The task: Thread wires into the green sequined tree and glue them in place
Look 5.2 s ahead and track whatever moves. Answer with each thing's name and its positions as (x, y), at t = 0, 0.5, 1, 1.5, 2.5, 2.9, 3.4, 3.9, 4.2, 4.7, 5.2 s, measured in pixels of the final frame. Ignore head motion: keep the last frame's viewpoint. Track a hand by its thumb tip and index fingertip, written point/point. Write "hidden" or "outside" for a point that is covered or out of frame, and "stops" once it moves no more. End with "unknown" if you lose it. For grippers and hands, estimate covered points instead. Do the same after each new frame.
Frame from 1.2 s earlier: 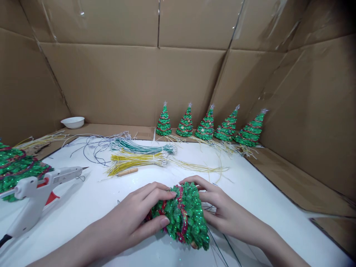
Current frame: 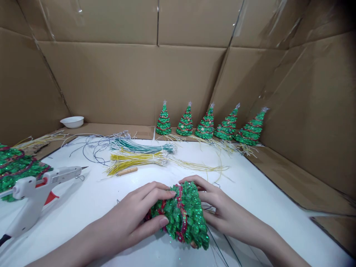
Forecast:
right hand: (194, 207)/(181, 209) (194, 208)/(181, 209) (193, 207)/(181, 209) (193, 207)/(181, 209) (194, 210)/(181, 207) (194, 210)/(182, 208) (194, 210)/(182, 208) (193, 212)/(181, 208) (194, 212)/(178, 205) (194, 215)/(179, 206) (194, 215)/(178, 203)

